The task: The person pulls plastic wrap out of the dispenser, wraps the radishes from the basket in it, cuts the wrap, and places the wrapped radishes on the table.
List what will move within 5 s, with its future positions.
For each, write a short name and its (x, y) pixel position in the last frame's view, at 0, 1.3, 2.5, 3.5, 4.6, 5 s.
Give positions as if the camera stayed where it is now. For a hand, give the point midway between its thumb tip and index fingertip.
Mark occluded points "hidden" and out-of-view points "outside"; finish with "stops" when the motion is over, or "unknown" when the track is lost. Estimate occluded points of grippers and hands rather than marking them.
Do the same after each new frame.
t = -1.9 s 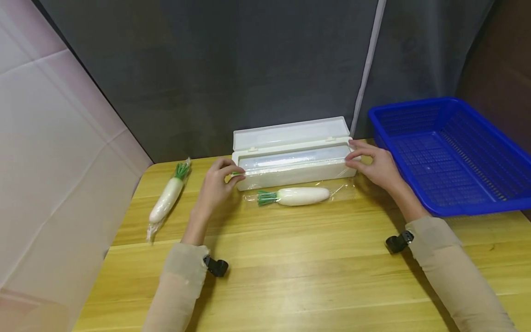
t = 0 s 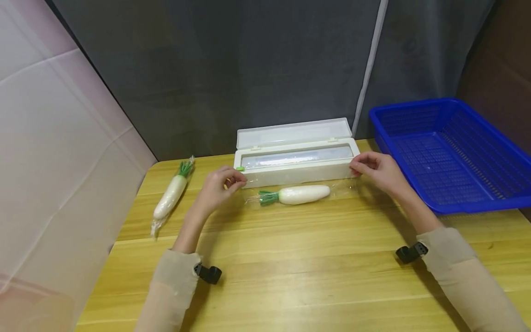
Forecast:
left hand: (234, 183) (237, 203) (239, 207) (242, 197) (248, 204) (248, 205)
right hand: (339, 165) (344, 180) (341, 194) (343, 184) (329, 192) (331, 189)

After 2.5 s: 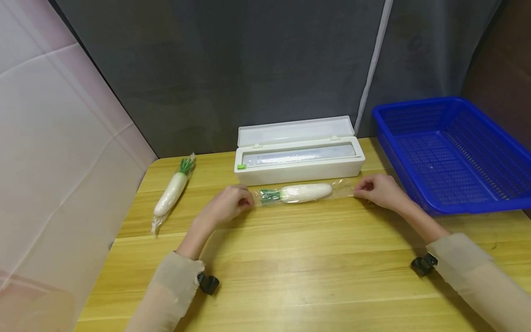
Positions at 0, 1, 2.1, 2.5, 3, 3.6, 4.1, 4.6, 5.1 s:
left hand: (241, 206) (243, 196) (249, 202) (249, 203) (254, 196) (254, 197) (254, 198) (250, 196) (253, 192)
right hand: (343, 193) (345, 183) (330, 191) (333, 188) (338, 184) (339, 180) (342, 182) (343, 182) (336, 184)

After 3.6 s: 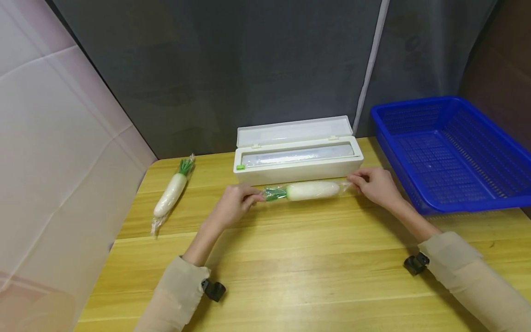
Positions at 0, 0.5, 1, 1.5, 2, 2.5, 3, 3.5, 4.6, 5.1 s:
white radish with green top: (304, 191) (305, 193) (307, 190) (303, 188) (303, 189) (307, 191) (306, 186) (302, 174) (274, 163) (253, 161)
sheet of clear plastic wrap: (306, 191) (307, 193) (308, 190) (305, 188) (305, 189) (308, 191) (307, 186) (302, 175) (274, 163) (254, 163)
left hand: (253, 197) (253, 198) (249, 196) (252, 192) (255, 185) (257, 178) (257, 166) (283, 175) (268, 164) (248, 161)
right hand: (337, 180) (341, 181) (341, 182) (335, 183) (329, 193) (317, 197) (312, 203) (305, 192) (292, 186) (293, 188)

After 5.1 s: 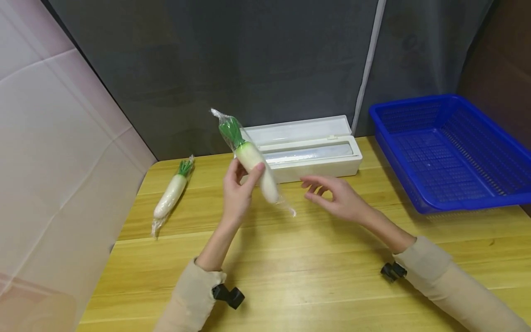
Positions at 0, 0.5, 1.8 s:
white radish with green top: (251, 161) (239, 167) hidden
sheet of clear plastic wrap: (252, 163) (240, 169) hidden
left hand: (247, 161) (232, 167) unknown

